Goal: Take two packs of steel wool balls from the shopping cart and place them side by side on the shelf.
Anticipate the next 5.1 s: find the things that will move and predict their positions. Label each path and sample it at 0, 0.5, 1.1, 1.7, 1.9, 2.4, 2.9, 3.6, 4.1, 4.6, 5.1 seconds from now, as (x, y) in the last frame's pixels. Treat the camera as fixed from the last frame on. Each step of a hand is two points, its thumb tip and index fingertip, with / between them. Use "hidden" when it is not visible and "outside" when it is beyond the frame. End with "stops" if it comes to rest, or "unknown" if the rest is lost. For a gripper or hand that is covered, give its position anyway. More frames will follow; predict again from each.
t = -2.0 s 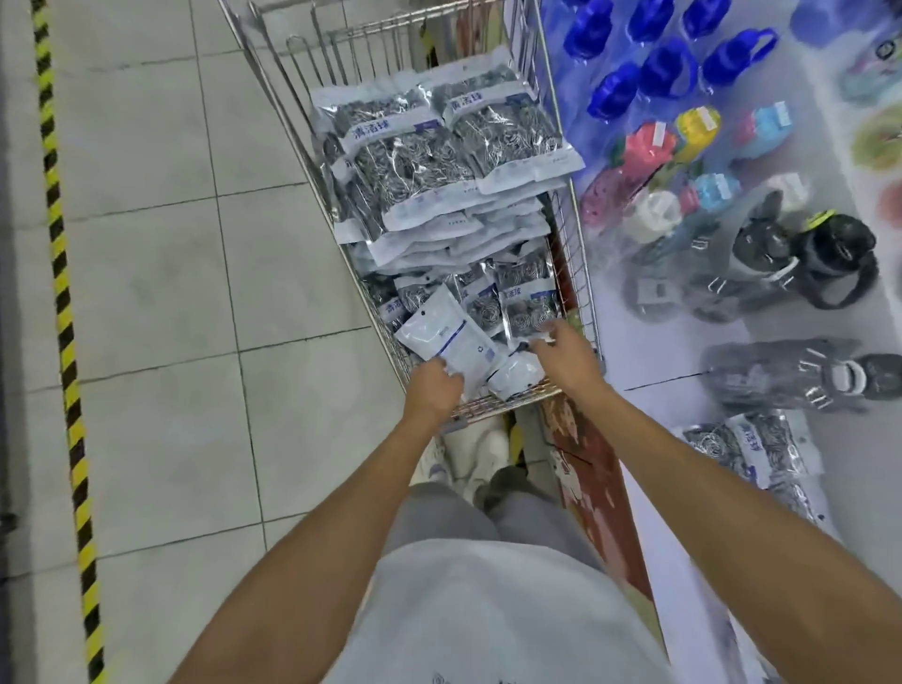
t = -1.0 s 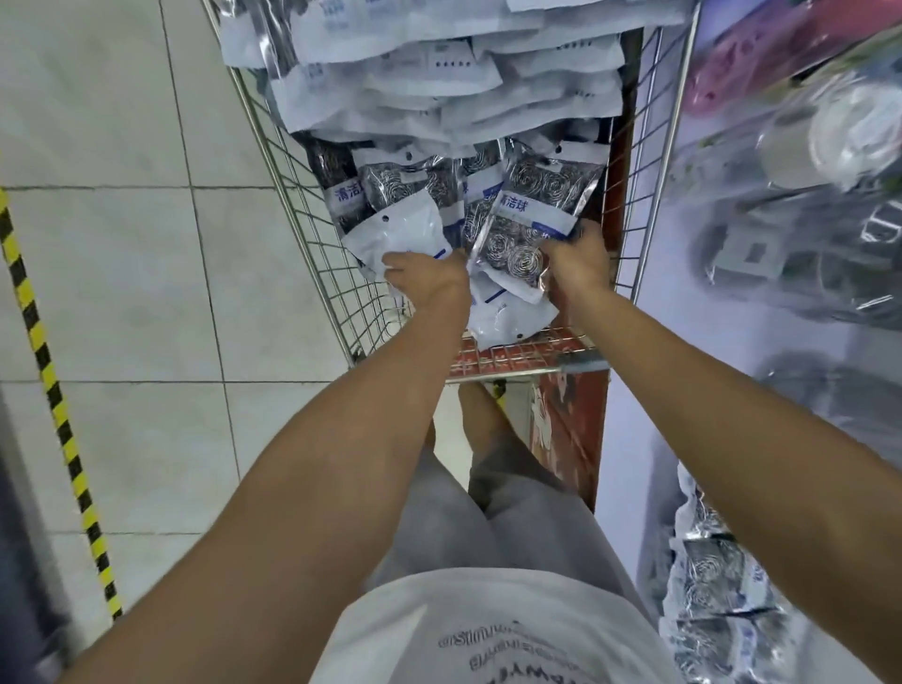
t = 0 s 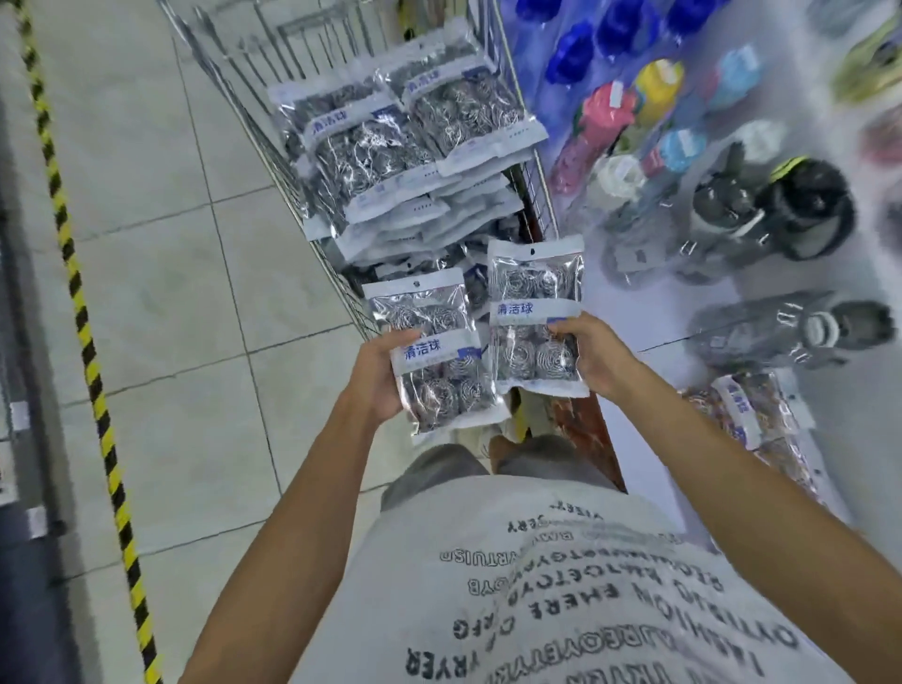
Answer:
small steel wool pack: (434, 353) (496, 419) (709, 511) (774, 449) (772, 440) (765, 430) (749, 436) stops
small steel wool pack: (537, 316) (619, 465) (762, 605) (789, 536) (782, 520) (776, 508) (785, 518) (786, 510) stops
left hand: (424, 344)/(425, 348) (502, 406)/(478, 373) (694, 526)/(690, 484) (745, 457)/(748, 432) (752, 440)/(752, 419) (754, 426)/(733, 399) (729, 421)/(711, 381) (569, 465)/(555, 436) (418, 391)/(409, 371) (414, 325)/(406, 316) (417, 314)/(396, 309)
right hand: (546, 327)/(546, 321) (620, 469)/(617, 452) (776, 622)/(772, 614) (791, 550)/(796, 556) (782, 530)/(801, 547) (787, 521)/(798, 540) (795, 538)/(809, 547) (658, 517)/(671, 484) (510, 413)/(517, 390) (496, 293)/(508, 284) (501, 276)/(514, 275)

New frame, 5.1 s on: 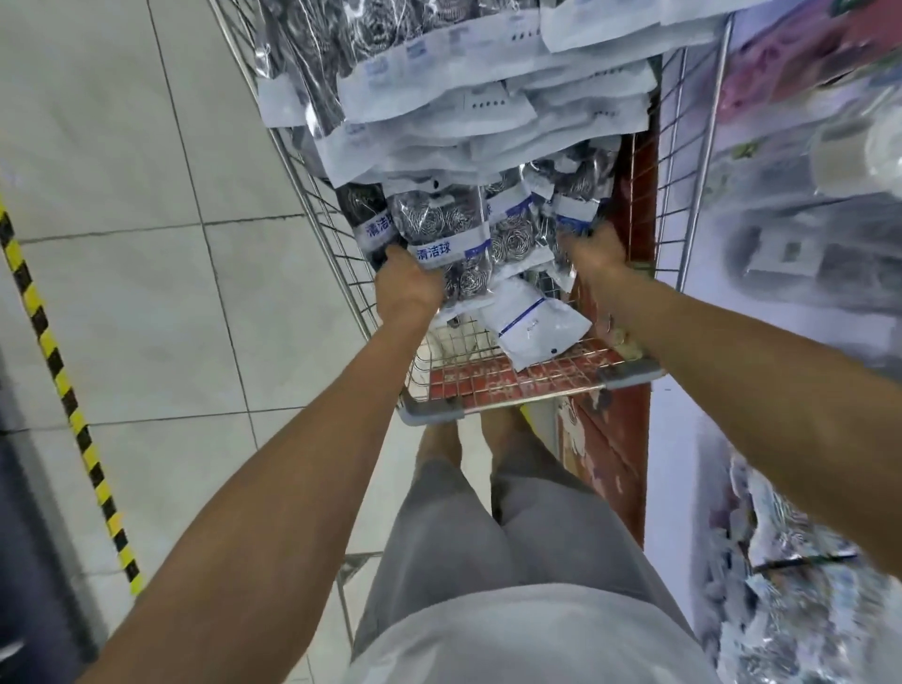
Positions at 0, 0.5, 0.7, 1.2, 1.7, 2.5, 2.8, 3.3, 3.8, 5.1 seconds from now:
small steel wool pack: (445, 247) (450, 254) (446, 268) (434, 309) (510, 419) outside outside (791, 661) (777, 616) (796, 629)
small steel wool pack: (575, 209) (572, 214) (584, 224) (598, 314) (699, 578) outside outside outside outside (788, 682)
left hand: (432, 272)/(402, 256) (457, 253)/(426, 244) (452, 275)/(426, 259) (455, 338)/(407, 285) (549, 556)/(517, 448) outside outside outside outside/(834, 643) outside
right hand: (561, 234)/(576, 232) (565, 230)/(572, 222) (575, 249)/(586, 237) (617, 330)/(631, 302) (718, 617)/(734, 594) outside outside outside outside outside

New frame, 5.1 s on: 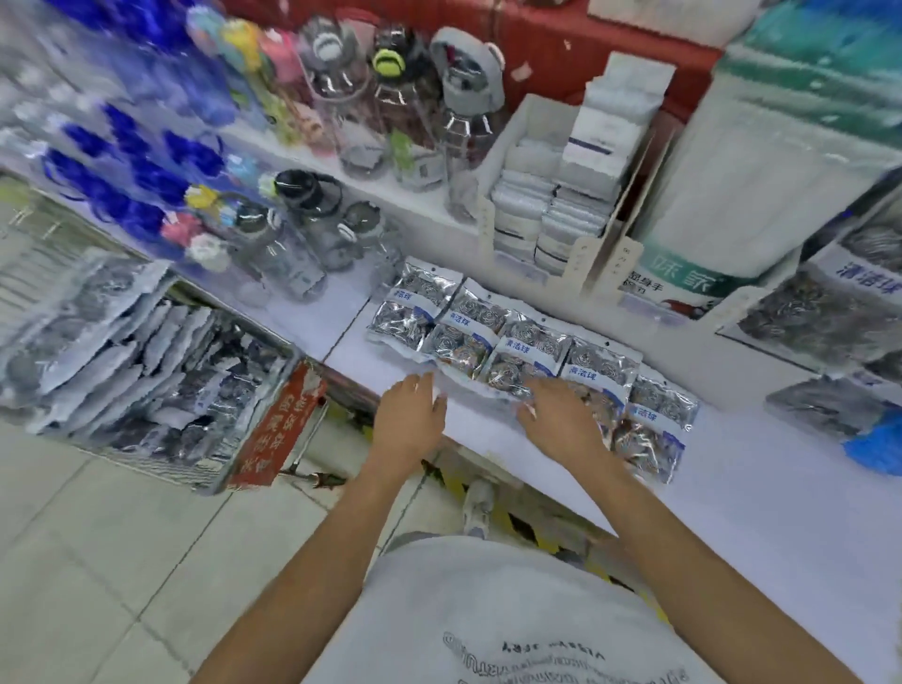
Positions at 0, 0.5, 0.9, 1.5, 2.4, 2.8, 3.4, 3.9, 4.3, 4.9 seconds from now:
small steel wool pack: hidden hidden hidden (63, 435) (116, 437) (135, 442) (106, 429) (89, 444) (253, 452) (500, 505)
small steel wool pack: hidden hidden hidden (115, 388) (186, 404) (181, 396) (182, 372) (229, 407) (391, 465) (630, 557)
left hand: (440, 393)/(426, 374) (268, 504)/(257, 490) (126, 522)/(120, 517) (101, 431)/(113, 442) (154, 439)/(147, 447) (160, 439)/(150, 448) (120, 449)/(118, 437) (107, 452)/(108, 444) (258, 467)/(262, 453) (508, 520)/(493, 492)
right hand: (520, 402)/(525, 381) (342, 450)/(335, 426) (232, 469)/(231, 445) (146, 382)/(156, 370) (187, 399)/(202, 383) (167, 393)/(192, 392) (171, 367)/(191, 361) (224, 405)/(235, 397) (389, 466)/(400, 460) (647, 567)/(654, 559)

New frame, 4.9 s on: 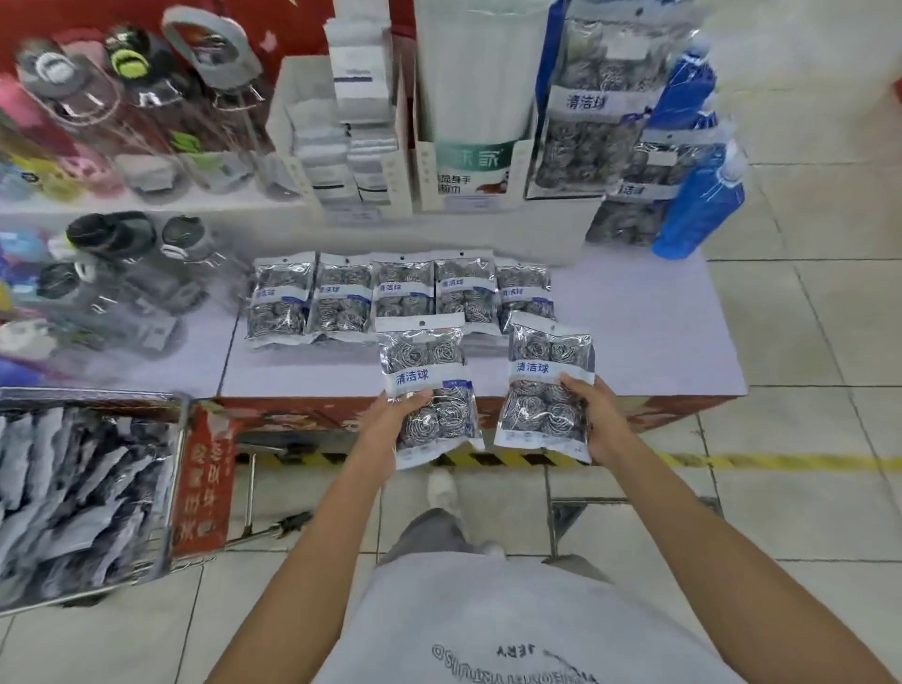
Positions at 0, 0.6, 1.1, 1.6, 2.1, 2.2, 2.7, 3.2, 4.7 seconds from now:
small steel wool pack: (428, 388) (463, 282) stops
small steel wool pack: (547, 385) (539, 300) (524, 282) stops
left hand: (437, 390)/(422, 387) (474, 297)/(453, 295) (471, 279)/(433, 277) (467, 283)/(438, 282) (439, 296)/(422, 294) (430, 303)/(413, 298) (328, 443)/(312, 450) (176, 577)/(164, 584) outside
right hand: (555, 376)/(562, 375) (546, 299)/(552, 303) (527, 282)/(534, 286) (529, 280)/(551, 274) (514, 282)/(518, 274) (497, 288)/(497, 282) (363, 368)/(347, 354) (216, 472)/(210, 462) outside

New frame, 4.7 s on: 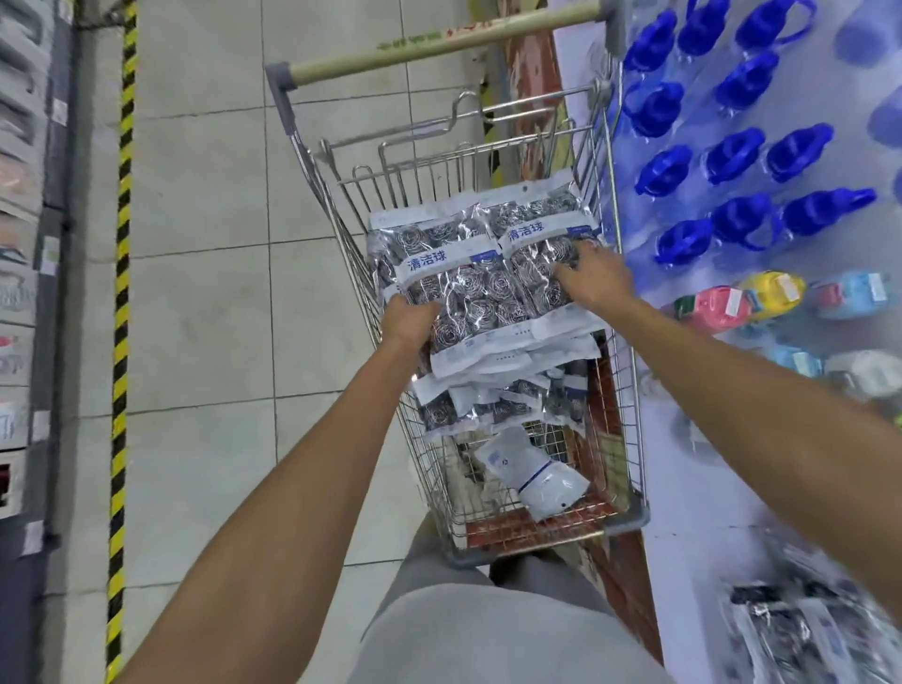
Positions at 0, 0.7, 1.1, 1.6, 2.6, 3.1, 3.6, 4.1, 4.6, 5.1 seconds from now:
large steel wool pack: (458, 289) (433, 293) (442, 311) (451, 379) outside outside outside outside outside outside
large steel wool pack: (552, 258) (526, 272) (534, 298) (595, 412) outside outside outside outside outside outside
left hand: (442, 303)/(412, 300) (453, 313)/(409, 294) (443, 337)/(414, 302) (460, 386)/(437, 349) outside outside outside outside outside outside
right hand: (546, 260)/(575, 253) (541, 257)/(575, 269) (555, 295)/(571, 289) (612, 412)/(632, 382) outside outside outside outside outside outside

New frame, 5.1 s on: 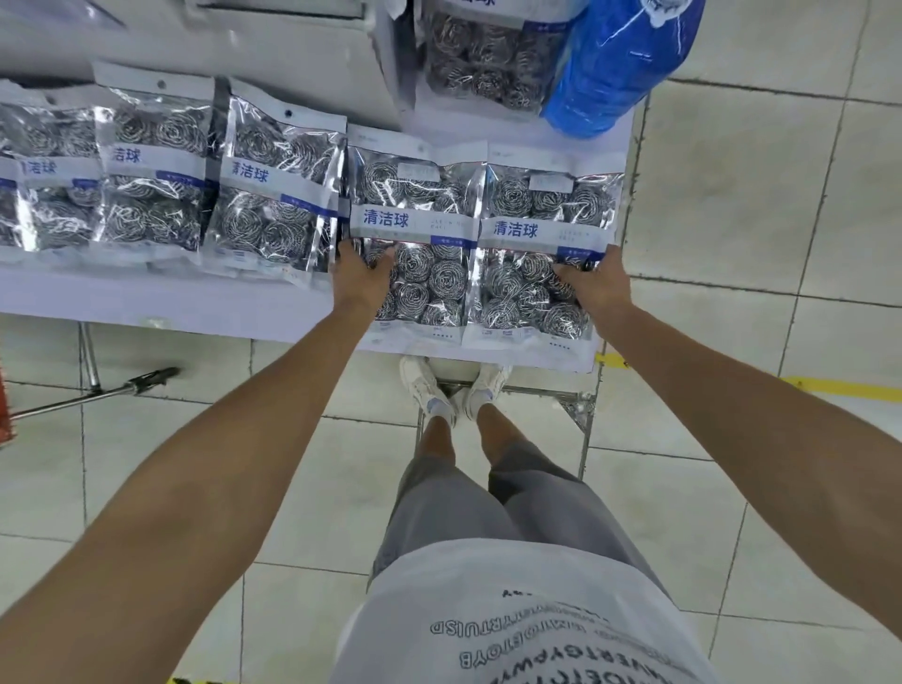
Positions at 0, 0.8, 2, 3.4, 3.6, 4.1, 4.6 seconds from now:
large steel wool pack: (409, 240) (406, 294) hidden hidden hidden hidden hidden
large steel wool pack: (543, 254) (568, 316) hidden hidden hidden hidden hidden
left hand: (394, 248)/(354, 239) (287, 381)/(278, 378) outside outside outside outside outside
right hand: (557, 265)/(592, 252) (402, 357)/(402, 319) outside outside outside outside outside

